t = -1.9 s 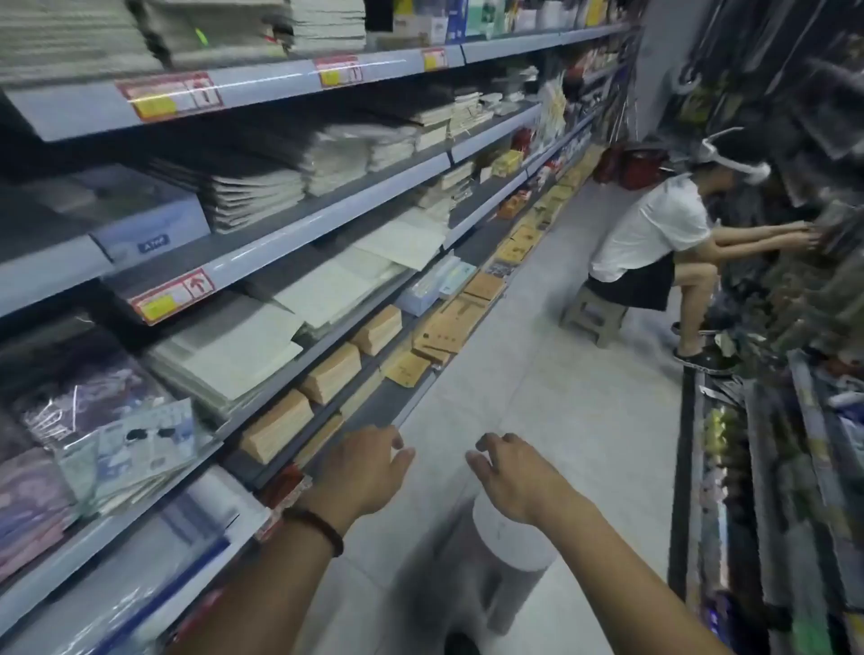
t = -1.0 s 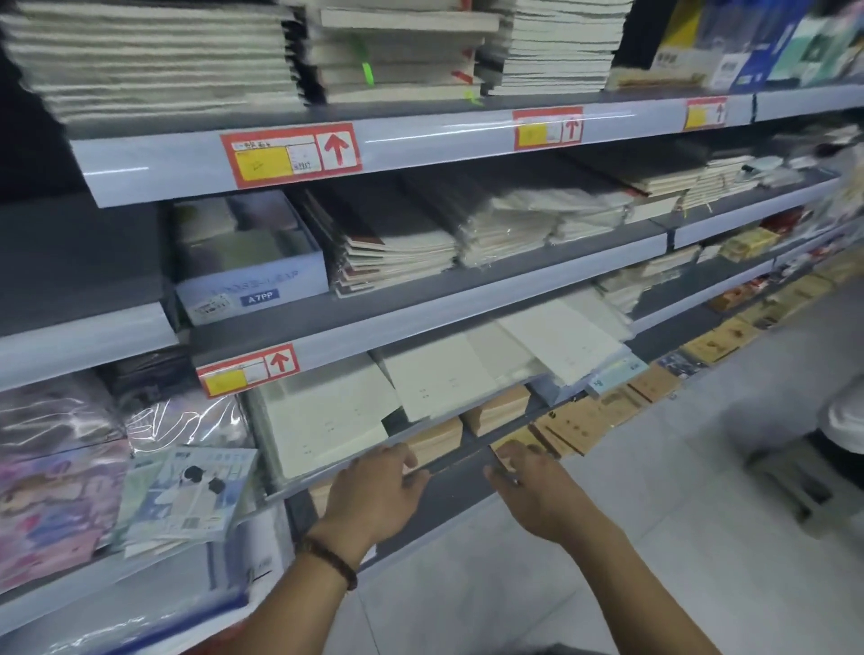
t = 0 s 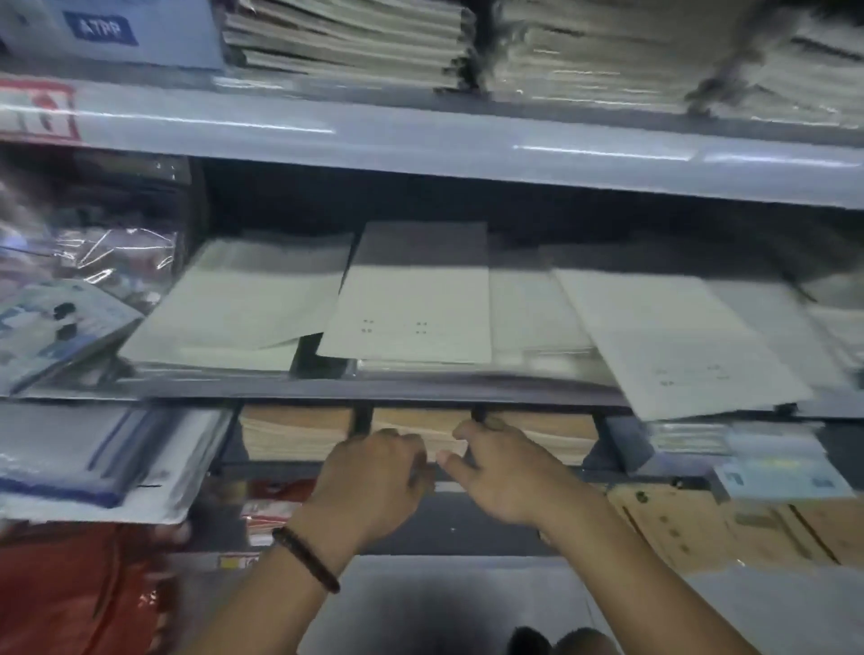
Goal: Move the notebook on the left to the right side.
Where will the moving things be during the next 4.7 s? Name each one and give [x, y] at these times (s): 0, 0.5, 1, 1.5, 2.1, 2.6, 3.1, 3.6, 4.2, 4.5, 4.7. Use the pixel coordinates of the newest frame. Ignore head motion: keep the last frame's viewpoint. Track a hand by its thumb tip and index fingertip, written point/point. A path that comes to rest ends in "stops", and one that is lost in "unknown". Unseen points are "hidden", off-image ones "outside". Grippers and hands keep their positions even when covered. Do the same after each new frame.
thin white notebook: [412, 294] [412, 294] [412, 294] [421, 322] [386, 334] hidden hidden hidden hidden hidden hidden
thin white notebook: [671, 338] [671, 338] [671, 338] [690, 336] [494, 338] [458, 334] [453, 318] [442, 328] [477, 337] [534, 332] hidden
thin white notebook: [246, 297] [246, 297] [246, 297] [246, 297] [246, 297] [246, 297] [253, 295] [258, 287] [380, 289] [427, 307] [460, 308]
left hand: [434, 461]/[420, 458] [441, 500]/[434, 506] [364, 336]/[338, 358] [364, 356]/[363, 358] [423, 374]/[419, 378] [415, 385]/[417, 378] [287, 355]/[284, 354] [280, 326]/[289, 309] [383, 364]/[399, 326] [471, 412]/[502, 373] [485, 427]/[530, 391]
right hand: [442, 448]/[457, 434] [529, 501]/[534, 469] [697, 413]/[692, 429] [707, 413]/[720, 402] [480, 413]/[487, 406] [560, 390]/[543, 380] [544, 375]/[539, 362] [492, 391]/[479, 401] [498, 399]/[517, 386] [552, 401]/[530, 385] [560, 397]/[527, 393]

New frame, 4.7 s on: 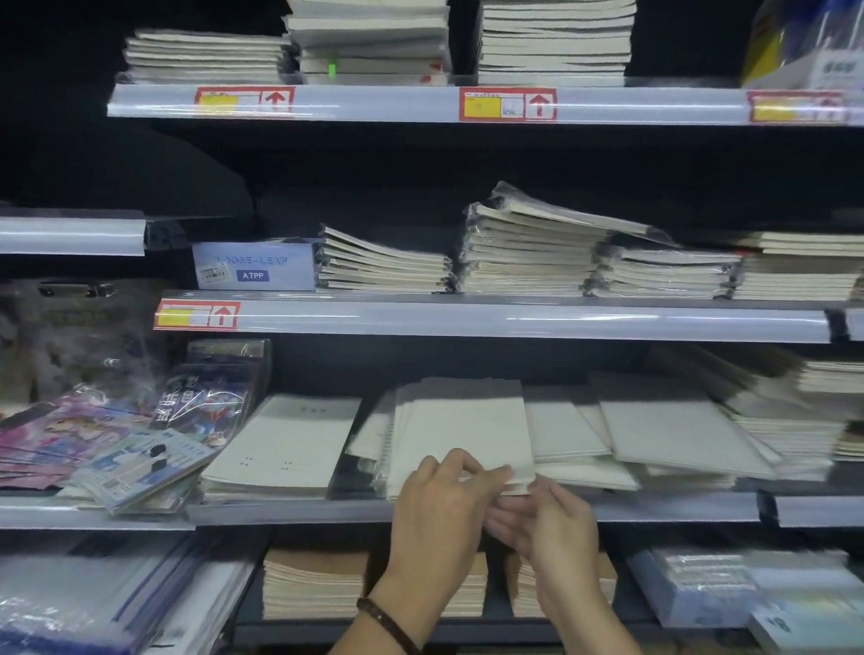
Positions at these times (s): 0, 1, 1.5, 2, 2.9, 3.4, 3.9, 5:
thin white notebook: [462, 432] [454, 440] [453, 436] [340, 420] [293, 440] [281, 446] [274, 483] [117, 446]
left hand: [484, 515]/[512, 475] [425, 502]/[415, 487] [376, 468]/[391, 483] [279, 471]/[294, 473] [221, 460]/[217, 466] [215, 488]/[214, 488] [221, 525]/[231, 527] [66, 464]/[59, 463]
right hand: [535, 478]/[510, 476] [520, 467]/[520, 457] [451, 476]/[446, 473] [347, 483]/[342, 484] [310, 474]/[334, 465] [307, 477]/[301, 476] [306, 513]/[311, 491] [145, 465]/[147, 444]

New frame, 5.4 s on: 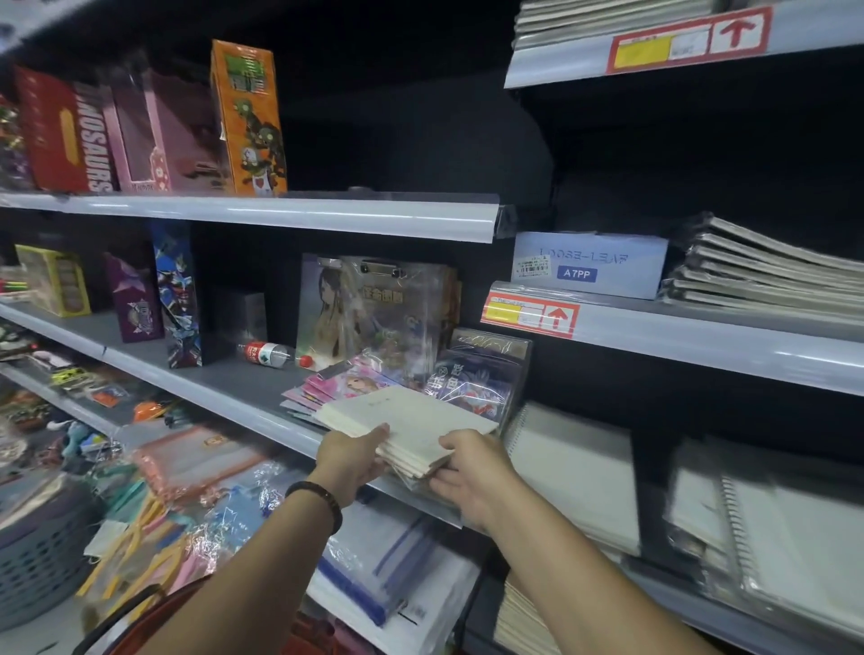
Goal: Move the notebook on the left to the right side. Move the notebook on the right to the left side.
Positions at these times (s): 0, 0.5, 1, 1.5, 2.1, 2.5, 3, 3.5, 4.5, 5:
plastic-wrapped white spiral notebook: [823, 540] [823, 540] [823, 540] [823, 540] outside outside outside [599, 460] [579, 472] [579, 472]
left hand: [387, 425]/[376, 440] [518, 510]/[498, 476] outside outside outside [791, 565]/[786, 557] [701, 559]/[724, 564] [504, 466]/[518, 468] [578, 542]/[576, 528] [787, 580]/[785, 603]
right hand: [436, 444]/[436, 439] [617, 557]/[615, 531] outside outside outside outside outside [676, 548]/[653, 554] [694, 631]/[691, 595] outside

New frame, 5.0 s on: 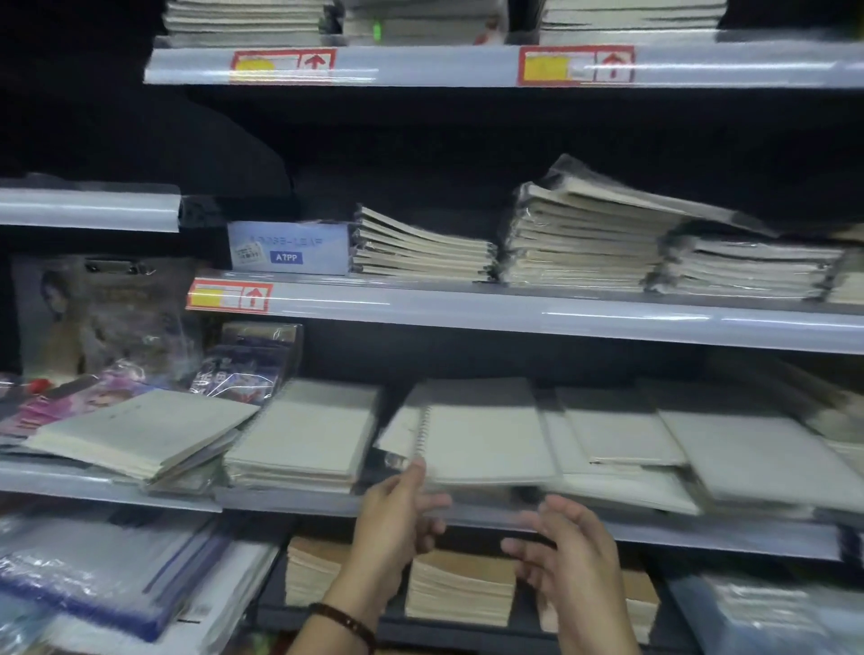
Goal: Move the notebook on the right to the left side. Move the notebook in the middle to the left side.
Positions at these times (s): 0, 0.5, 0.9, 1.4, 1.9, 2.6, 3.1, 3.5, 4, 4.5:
plastic-wrapped white spiral notebook: [483, 432] [473, 423] [407, 412] [320, 399] [316, 423] [306, 419] stops
plastic-wrapped white spiral notebook: [756, 448] [756, 448] [756, 448] [756, 448] [756, 448] [756, 448] [756, 448] [756, 448] [748, 465] [715, 482]
left hand: [423, 461]/[429, 478] [422, 468]/[431, 465] [339, 473]/[348, 471] [240, 439]/[249, 453] [231, 436]/[232, 450] [418, 491]/[423, 487] [665, 501]/[671, 491] [731, 461]/[685, 446] [734, 473]/[699, 459] [626, 432]/[638, 450]
right hand: [533, 508]/[537, 496] [526, 491]/[527, 489] [452, 481]/[467, 464] [343, 452]/[357, 435] [315, 467]/[354, 444] [444, 497]/[452, 468] [766, 534]/[762, 520] outside/[853, 506] outside outside/[851, 517]

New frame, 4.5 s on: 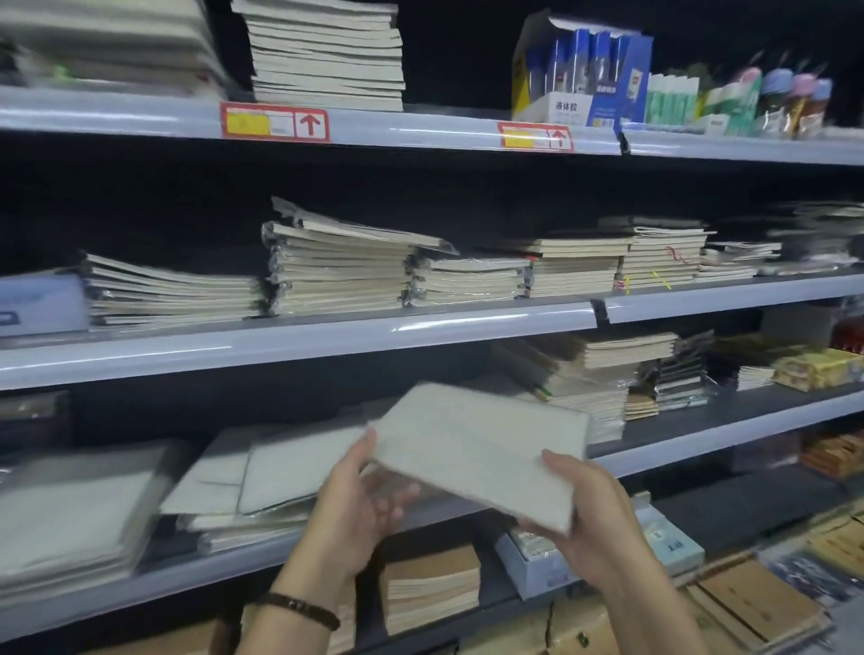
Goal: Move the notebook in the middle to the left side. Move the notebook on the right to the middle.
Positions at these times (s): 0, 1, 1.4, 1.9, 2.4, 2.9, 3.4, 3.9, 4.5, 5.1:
plastic-wrapped white spiral notebook: [479, 452] [349, 487] [240, 494] [88, 490] [62, 511] [51, 513] stops
plastic-wrapped white spiral notebook: [404, 426] [404, 426] [404, 426] [404, 426] [404, 426] [404, 426] [404, 426] [450, 416] [453, 429] [397, 473]
left hand: [383, 432]/[402, 445] [238, 509]/[260, 490] [120, 533]/[133, 504] outside outside [150, 567]/[147, 567] [372, 489]/[389, 478] [433, 457]/[432, 421] [465, 464]/[459, 461] [290, 482]/[308, 495]
right hand: [537, 457]/[530, 455] [390, 469]/[376, 458] [250, 541]/[249, 518] [112, 507]/[107, 491] [113, 539]/[119, 511] [210, 549]/[199, 547] [435, 496]/[432, 480] [456, 459]/[447, 460] [460, 450]/[442, 465] [447, 493]/[433, 486]

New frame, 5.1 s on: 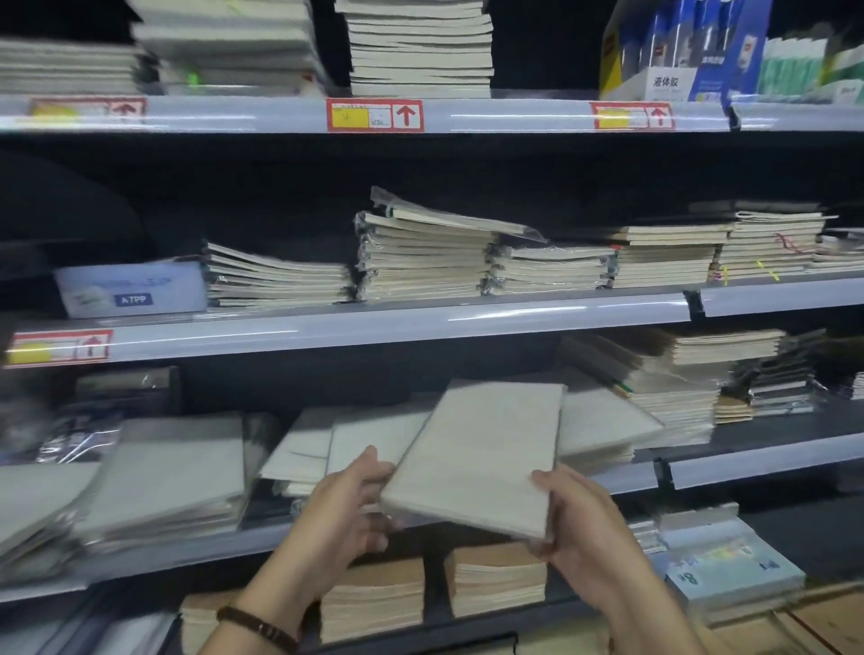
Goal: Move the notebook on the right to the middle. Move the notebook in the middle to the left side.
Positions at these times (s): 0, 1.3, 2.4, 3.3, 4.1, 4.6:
plastic-wrapped white spiral notebook: [479, 456] [210, 466] [168, 464] [168, 464] [168, 464] hidden
plastic-wrapped white spiral notebook: [371, 440] [371, 440] [420, 435] [422, 482] [190, 438] [154, 455]
left hand: [381, 456]/[396, 471] [79, 485]/[80, 478] [405, 487]/[411, 457] [340, 482]/[354, 499] [119, 473]/[133, 465] [78, 484]/[64, 478]
right hand: [532, 480]/[516, 472] [204, 494]/[229, 468] [453, 515]/[443, 505] [472, 493]/[462, 481] [253, 507]/[271, 444] [215, 495]/[242, 460]

